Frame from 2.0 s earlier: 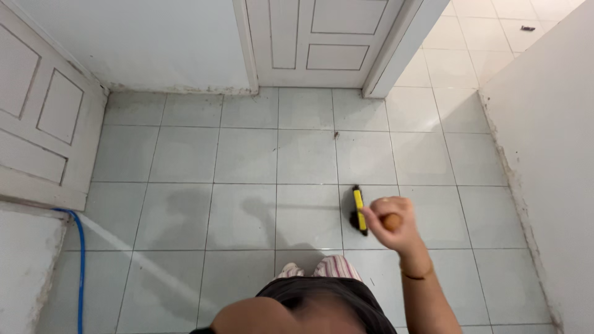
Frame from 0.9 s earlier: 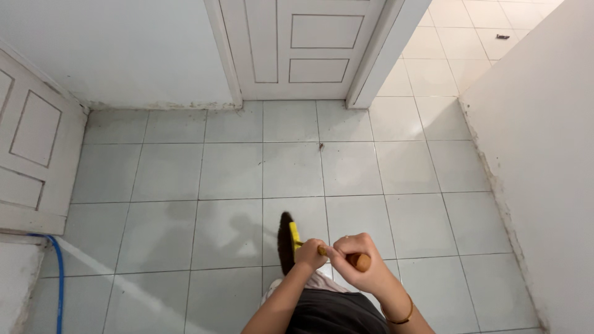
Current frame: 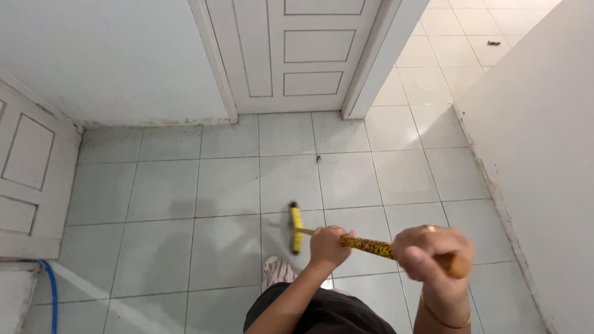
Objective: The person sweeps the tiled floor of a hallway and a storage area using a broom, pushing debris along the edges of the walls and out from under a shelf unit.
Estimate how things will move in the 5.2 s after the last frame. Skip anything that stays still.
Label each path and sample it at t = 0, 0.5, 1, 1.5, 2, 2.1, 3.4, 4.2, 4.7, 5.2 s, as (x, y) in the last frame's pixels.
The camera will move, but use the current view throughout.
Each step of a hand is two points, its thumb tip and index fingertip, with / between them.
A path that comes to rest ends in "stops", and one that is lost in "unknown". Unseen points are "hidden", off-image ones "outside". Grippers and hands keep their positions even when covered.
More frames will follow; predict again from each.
yellow broom with patterned handle: (355, 242) (288, 226) (303, 219) (318, 209) (282, 214) (284, 219) (292, 212) (305, 201) (308, 205) (299, 219)
left hand: (353, 233)/(345, 245) (287, 233)/(289, 226) (319, 229)/(318, 229) (334, 214)/(327, 216) (285, 216)/(279, 223) (288, 221)/(283, 226) (297, 213)/(294, 217) (324, 222)/(321, 222) (318, 205)/(308, 217) (302, 223)/(303, 225)
right hand: (405, 248)/(426, 272) (311, 211)/(321, 230) (282, 225)/(297, 239) (309, 209)/(328, 223) (313, 198)/(330, 212) (299, 205)/(319, 220) (326, 193)/(342, 208) (268, 217)/(289, 225) (356, 192)/(356, 205) (311, 206)/(321, 218)

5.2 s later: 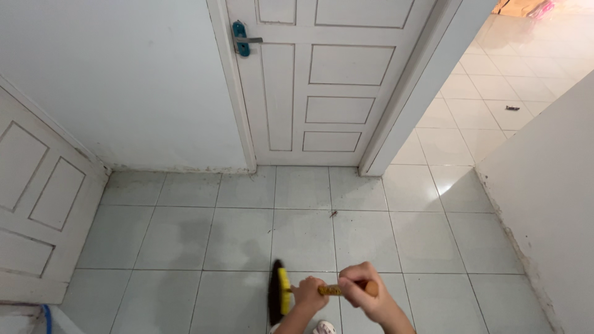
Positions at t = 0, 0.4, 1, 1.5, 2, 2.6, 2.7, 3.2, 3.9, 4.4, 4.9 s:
yellow broom with patterned handle: (325, 290) (331, 277) (341, 286) (308, 288) (332, 267) (358, 240) (349, 235) (309, 248) (318, 225) (306, 225) (312, 237)
left hand: (324, 292)/(325, 293) (353, 291)/(344, 295) (351, 279)/(339, 290) (307, 291)/(310, 290) (354, 282)/(348, 283) (361, 242)/(353, 251) (350, 237)/(340, 248) (309, 261)/(312, 258) (341, 258)/(335, 261) (316, 231)/(308, 241) (316, 252)/(320, 253)
right hand: (343, 282)/(355, 296) (318, 299)/(323, 297) (369, 283)/(384, 297) (336, 271)/(353, 292) (316, 278)/(332, 292) (399, 208)/(413, 230) (405, 201)/(418, 222) (327, 227)/(345, 239) (292, 228)/(305, 239) (342, 197)/(356, 213) (318, 213)/(335, 225)

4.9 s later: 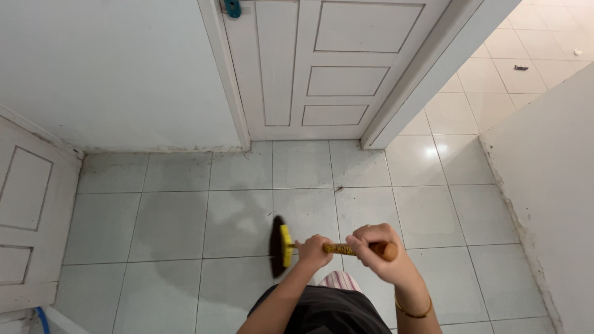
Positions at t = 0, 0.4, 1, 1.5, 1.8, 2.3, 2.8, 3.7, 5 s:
yellow broom with patterned handle: (330, 248) (332, 235) (352, 246) (329, 246) (344, 251) (350, 235) (337, 243) (341, 233) (332, 234)
left hand: (329, 251)/(333, 251) (353, 257)/(347, 258) (361, 240)/(348, 253) (324, 249)/(326, 243) (343, 251)/(346, 252) (369, 260)/(359, 258) (336, 237)/(336, 233) (359, 250)/(352, 254) (360, 258)/(351, 256)
right hand: (351, 241)/(375, 259) (329, 260)/(348, 276) (396, 244)/(414, 269) (369, 225)/(382, 250) (360, 242)/(376, 265) (334, 257)/(355, 273) (390, 223)/(405, 249) (332, 254)/(348, 269) (350, 240)/(364, 260)

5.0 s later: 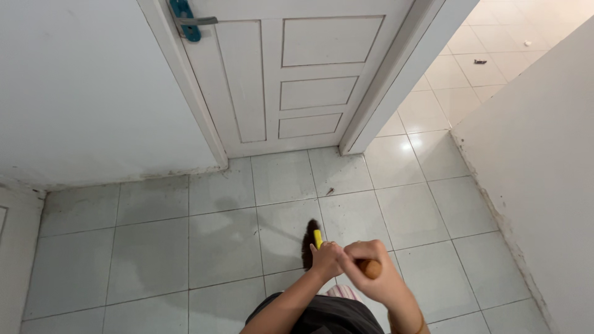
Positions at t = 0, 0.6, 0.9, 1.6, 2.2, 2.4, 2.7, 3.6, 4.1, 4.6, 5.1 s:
yellow broom with patterned handle: (320, 244) (355, 231) (314, 226) (324, 196) (344, 183) (318, 194) (313, 207) (337, 192) (312, 207) (322, 196) (338, 194)
left hand: (351, 262)/(341, 262) (363, 224)/(353, 241) (308, 230)/(305, 235) (343, 215)/(341, 216) (347, 186)/(341, 189) (316, 200)/(316, 197) (314, 215)/(318, 213) (348, 195)/(342, 198) (312, 217)/(315, 212) (347, 217)/(340, 217) (344, 197)/(335, 208)
right hand: (338, 253)/(354, 273) (403, 222)/(425, 246) (369, 196)/(384, 217) (331, 199)/(350, 210) (385, 161)/(399, 173) (363, 158)/(379, 176) (330, 182)/(353, 197) (368, 166)/(387, 184) (337, 179)/(357, 196) (320, 200)/(341, 212) (354, 171)/(377, 186)

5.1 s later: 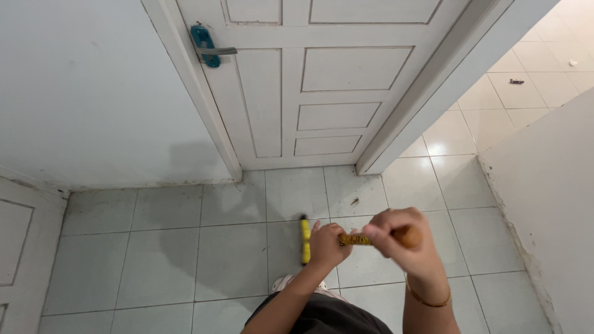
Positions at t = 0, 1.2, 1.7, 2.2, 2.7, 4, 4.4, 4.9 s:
yellow broom with patterned handle: (346, 239) (331, 233) (316, 237) (288, 240) (342, 219) (300, 181) (299, 160) (281, 168)
left hand: (354, 235)/(343, 245) (330, 250)/(332, 250) (321, 231)/(313, 243) (321, 252)/(315, 254) (348, 240)/(341, 245) (317, 214)/(315, 207) (314, 195)/(316, 189) (293, 181)/(286, 192)
right hand: (365, 231)/(390, 251) (284, 263)/(310, 276) (346, 219)/(368, 241) (312, 238)/(330, 258) (320, 231)/(339, 245) (281, 187)/(301, 199) (264, 160)/(283, 177) (298, 133)/(316, 151)

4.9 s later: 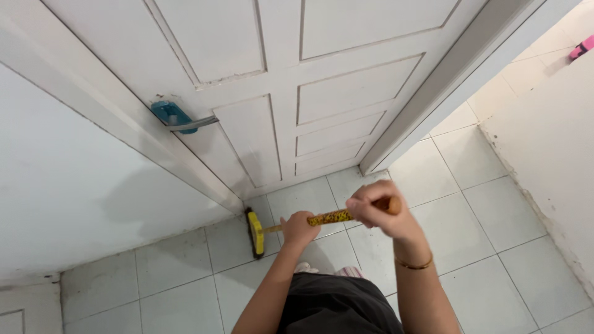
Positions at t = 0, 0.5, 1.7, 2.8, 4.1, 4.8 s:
yellow broom with patterned handle: (316, 220) (341, 212) (350, 221) (329, 210) (345, 220) (409, 226)
left hand: (320, 216)/(315, 230) (352, 215)/(347, 215) (354, 228)/(349, 232) (331, 216)/(330, 213) (343, 229)/(345, 224) (410, 231)/(407, 232)
right hand: (353, 202)/(381, 220) (338, 222)/(361, 233) (372, 212)/(389, 232) (377, 182)/(386, 209) (405, 200)/(420, 222) (436, 224)/(457, 244)

